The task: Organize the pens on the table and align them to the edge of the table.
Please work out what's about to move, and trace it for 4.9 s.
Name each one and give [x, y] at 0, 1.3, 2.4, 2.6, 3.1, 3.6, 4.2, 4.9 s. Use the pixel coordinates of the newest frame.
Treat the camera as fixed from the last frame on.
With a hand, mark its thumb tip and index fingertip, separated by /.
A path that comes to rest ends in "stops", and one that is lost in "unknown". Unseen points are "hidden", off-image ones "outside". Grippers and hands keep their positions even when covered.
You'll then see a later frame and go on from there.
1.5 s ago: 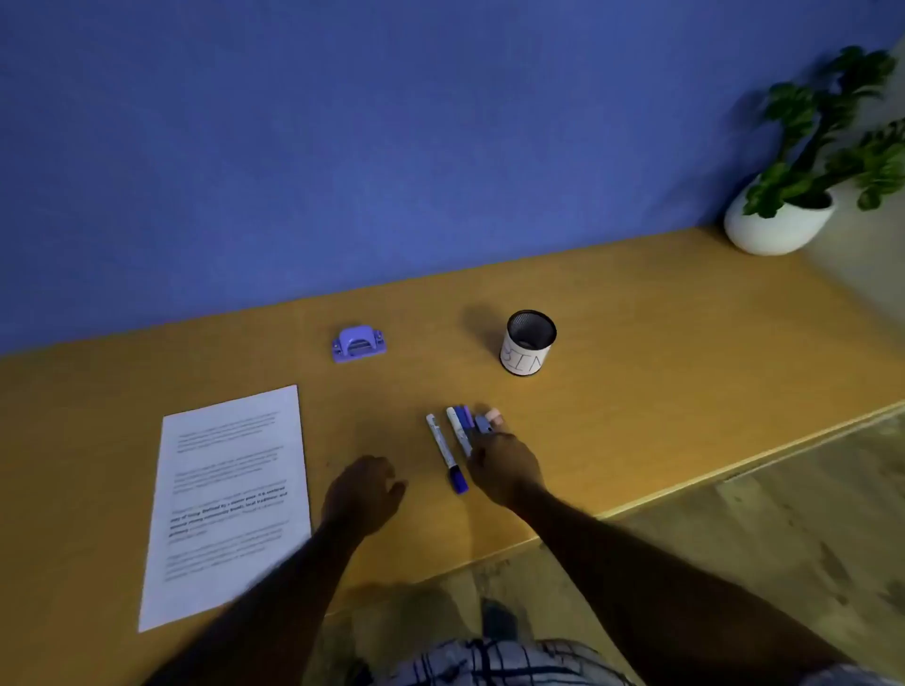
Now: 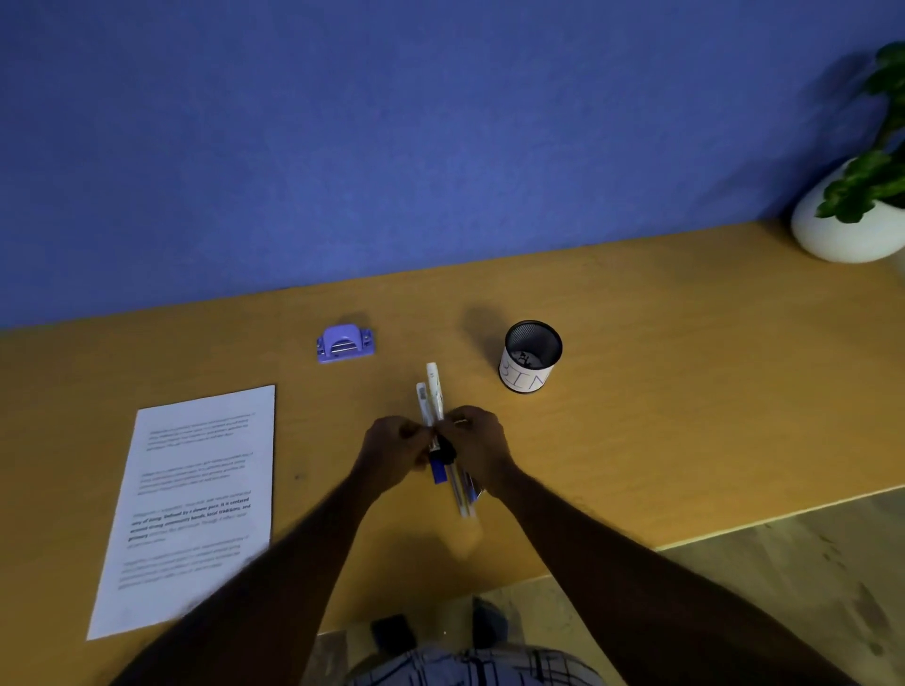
white marker with blue cap: [430, 431] [458, 284] [469, 292] stops
white marker with black cap: [440, 412] [452, 289] [460, 293] stops
ballpoint pen with blue cap: [458, 492] [458, 492] [458, 492] [458, 492] [458, 492] [426, 472] [411, 457] [436, 399]
ballpoint pen with purple cap: [467, 494] [467, 494] [467, 494] [467, 494] [467, 494] [466, 479] [462, 473] [452, 428]
left hand: [429, 432]/[429, 442] [429, 393]/[420, 369] [418, 403]/[409, 377] [415, 421]/[407, 397] [437, 439]/[425, 444] [440, 443]/[417, 437] [419, 433]/[411, 447] [427, 377]/[432, 383]
right hand: [437, 423]/[441, 429] [464, 302]/[463, 287] [421, 315]/[432, 286] [431, 353]/[428, 341] [461, 446]/[471, 458] [450, 437]/[457, 433] [437, 427]/[450, 429] [438, 369]/[432, 381]

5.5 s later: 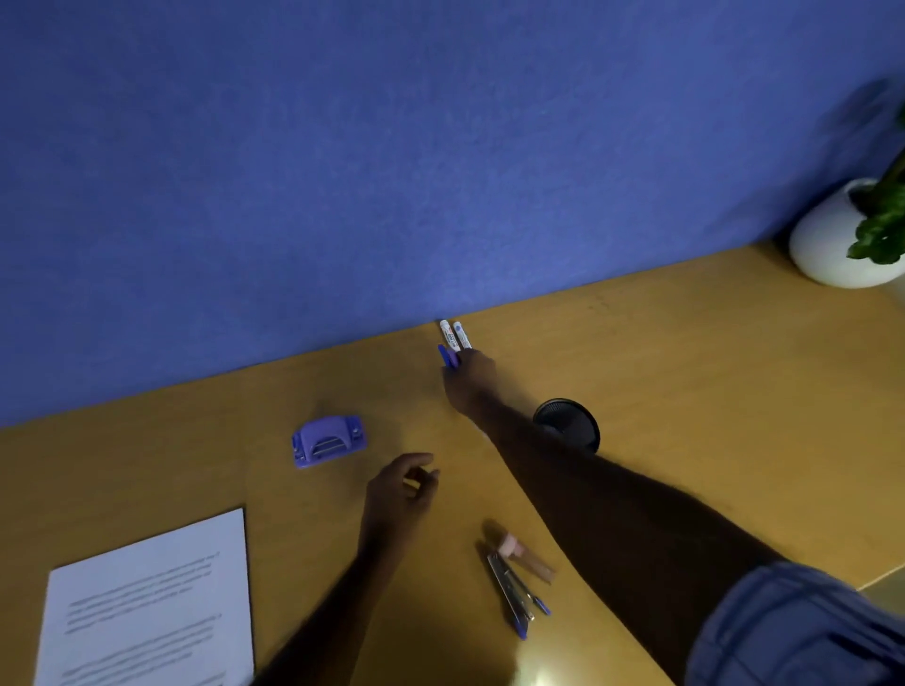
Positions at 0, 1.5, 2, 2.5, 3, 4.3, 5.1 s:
ballpoint pen with blue cap: [448, 359] [478, 352] stops
ballpoint pen with purple cap: [455, 361] hidden [487, 360] stops
small blue and silver stapler: [513, 591] [513, 591] [513, 591] [516, 594] [501, 596] [501, 334] [501, 348]
small tube with pink cap: [526, 557] [526, 557] [526, 557] [533, 542] [543, 542] [519, 325] [508, 319]
left hand: [436, 473]/[433, 455] [440, 505]/[438, 488] [480, 561]/[470, 554] [521, 565]/[473, 531] [503, 562]/[476, 537] [476, 426]/[444, 384] [479, 434]/[443, 387]
right hand: [449, 367]/[454, 368] [451, 375]/[445, 364] [523, 548]/[521, 521] [523, 544]/[527, 532] [523, 542]/[527, 551] [507, 342]/[515, 348] [511, 325]/[509, 323]

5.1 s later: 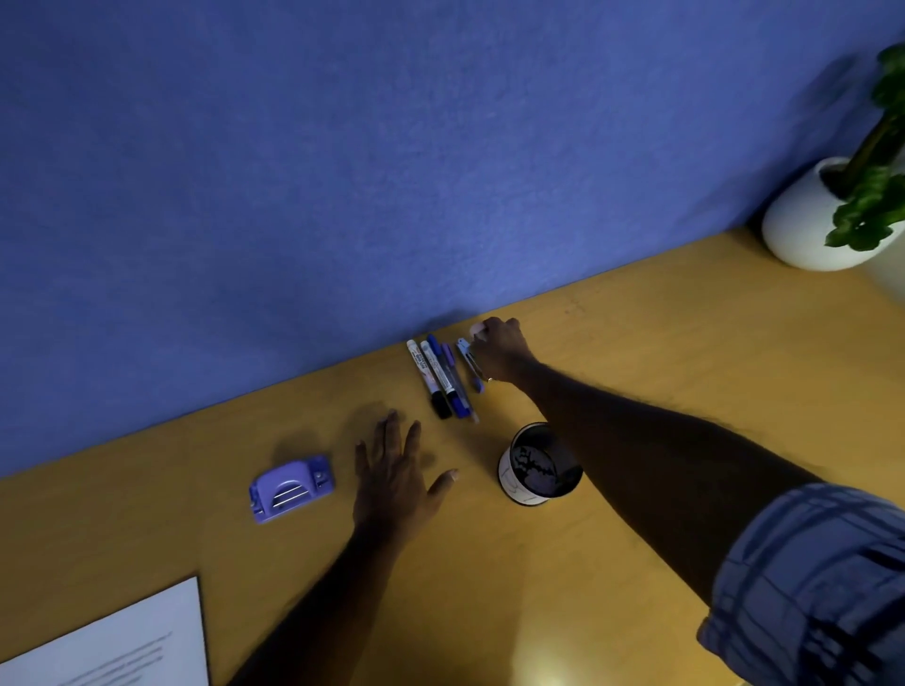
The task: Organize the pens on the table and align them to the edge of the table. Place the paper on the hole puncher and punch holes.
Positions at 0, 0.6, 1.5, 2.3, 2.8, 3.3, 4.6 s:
stack of printed paper: [120, 651] [120, 651] [120, 651] [120, 651] [120, 651] [120, 651] outside
left hand: [456, 465]/[414, 415] [452, 468]/[412, 420] [424, 476]/[376, 416] [328, 660]/[269, 575] outside outside outside
right hand: [482, 341]/[481, 337] [472, 321]/[481, 336] [472, 359]/[476, 333] [423, 589]/[415, 505] outside/[315, 599] outside/[254, 677] outside

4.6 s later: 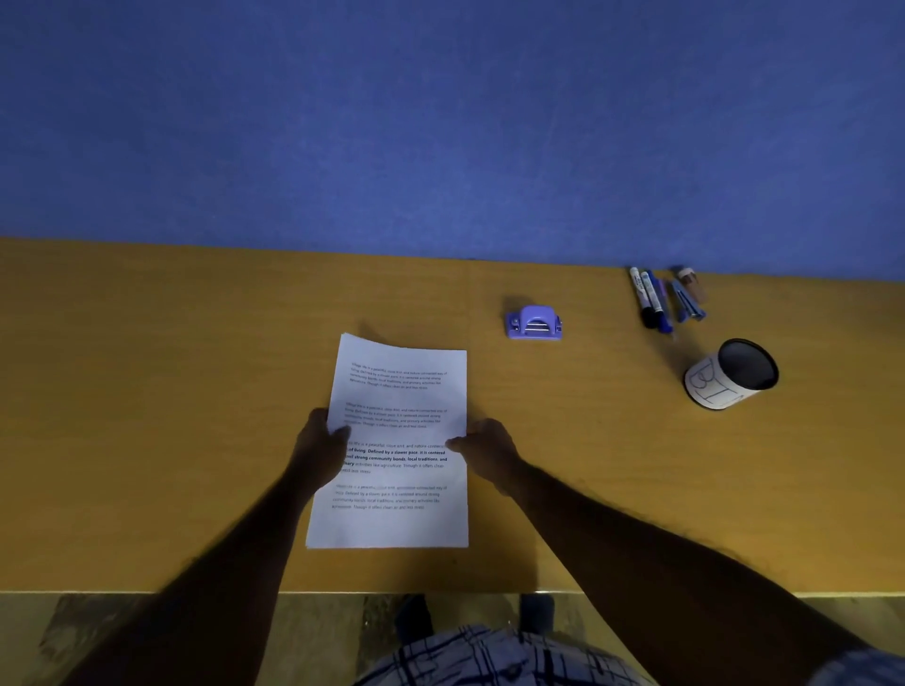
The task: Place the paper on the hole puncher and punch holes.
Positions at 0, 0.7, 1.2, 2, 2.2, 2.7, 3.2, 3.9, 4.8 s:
stack of printed paper: [397, 443] [429, 438] [496, 422] [524, 398] [513, 408] [522, 417] [519, 409] [506, 400] [515, 403]
left hand: [344, 430]/[345, 421] [383, 428]/[389, 414] [459, 420]/[463, 410] [494, 417]/[490, 403] [476, 409]/[479, 396] [483, 385]/[488, 381] [481, 375]/[485, 370] [468, 365]/[466, 353] [460, 347]/[446, 347]
right hand: [450, 447]/[462, 438] [477, 429]/[468, 423] [556, 428]/[548, 410] [586, 413]/[583, 395] [639, 387]/[625, 382] [618, 381]/[607, 386] [615, 367]/[607, 370] [598, 353]/[597, 352] [607, 342]/[624, 336]

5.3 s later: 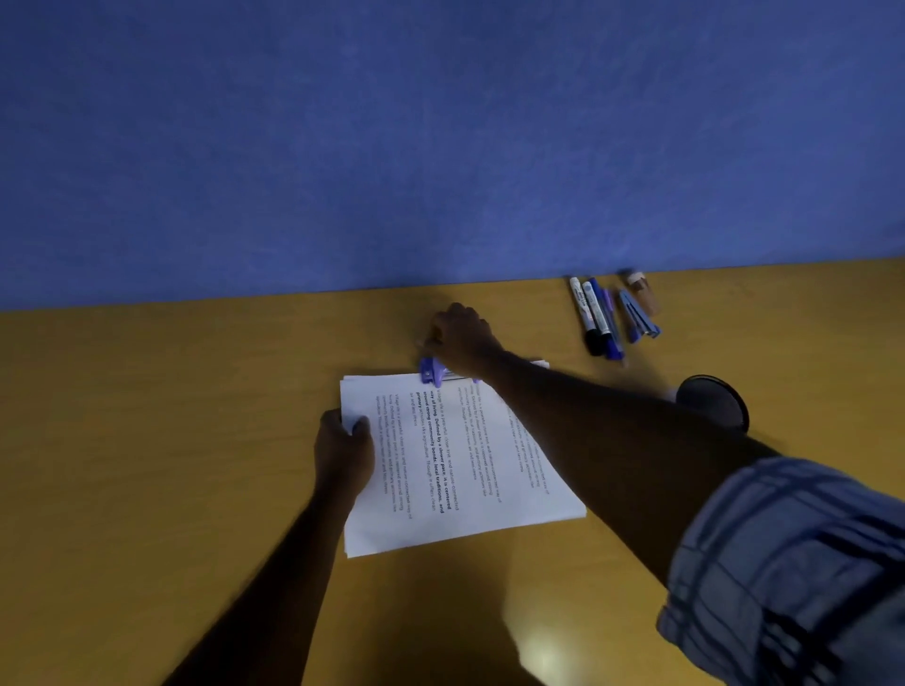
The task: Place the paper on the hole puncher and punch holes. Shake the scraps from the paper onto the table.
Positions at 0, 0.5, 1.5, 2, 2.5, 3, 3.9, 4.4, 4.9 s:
stack of printed paper: [452, 454] [455, 456] [457, 456] [456, 458] [465, 512] [461, 540] [514, 514] [505, 482] [503, 505]
left hand: [361, 415]/[345, 413] [362, 415]/[347, 413] [361, 419]/[346, 415] [363, 421]/[348, 417] [373, 482]/[362, 477] [371, 542]/[382, 518] [396, 521]/[399, 503] [422, 496]/[431, 477] [437, 516]/[422, 478]
right hand: [426, 338]/[439, 334] [424, 334]/[427, 319] [411, 345]/[432, 321] [505, 352]/[513, 340] [549, 476]/[566, 450] [567, 555]/[561, 594] [577, 555]/[573, 534] [585, 500]/[582, 468] [576, 501]/[582, 466]

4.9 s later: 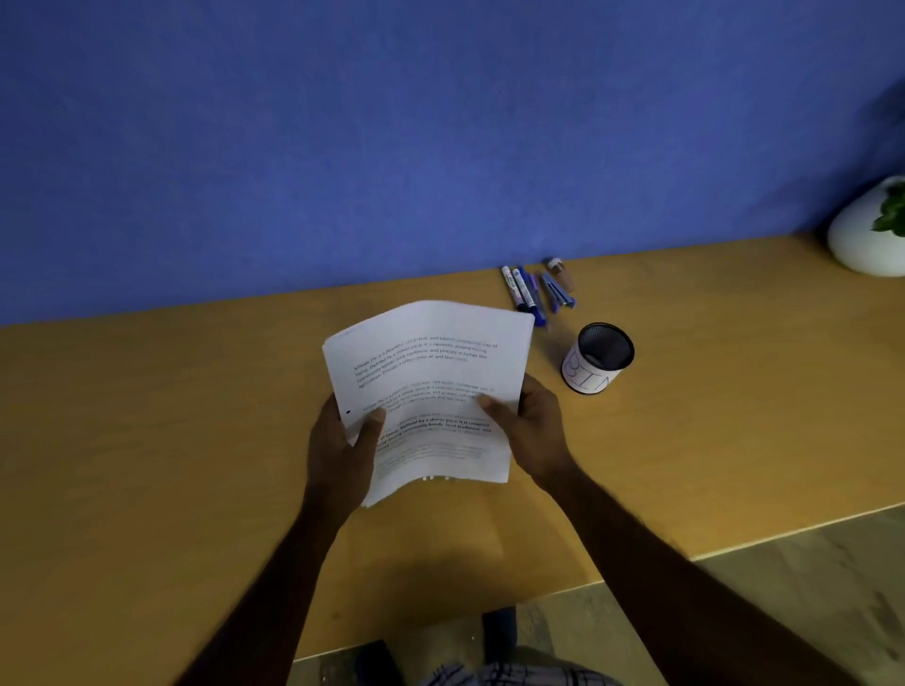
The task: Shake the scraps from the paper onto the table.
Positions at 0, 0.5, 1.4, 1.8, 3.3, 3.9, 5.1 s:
stack of printed paper: [430, 400] [437, 386] [447, 394] [437, 377] [438, 414] [434, 395] [426, 377]
left hand: [381, 411]/[370, 386] [404, 408]/[380, 372] [406, 404]/[390, 378] [389, 372]/[389, 358] [310, 400]/[330, 386] [339, 414]/[337, 392] [333, 427]/[329, 424]
right hand: [484, 394]/[485, 367] [481, 390]/[500, 350] [486, 397]/[497, 355] [493, 383]/[496, 359] [511, 412]/[499, 380] [507, 397]/[517, 363] [485, 413]/[488, 391]

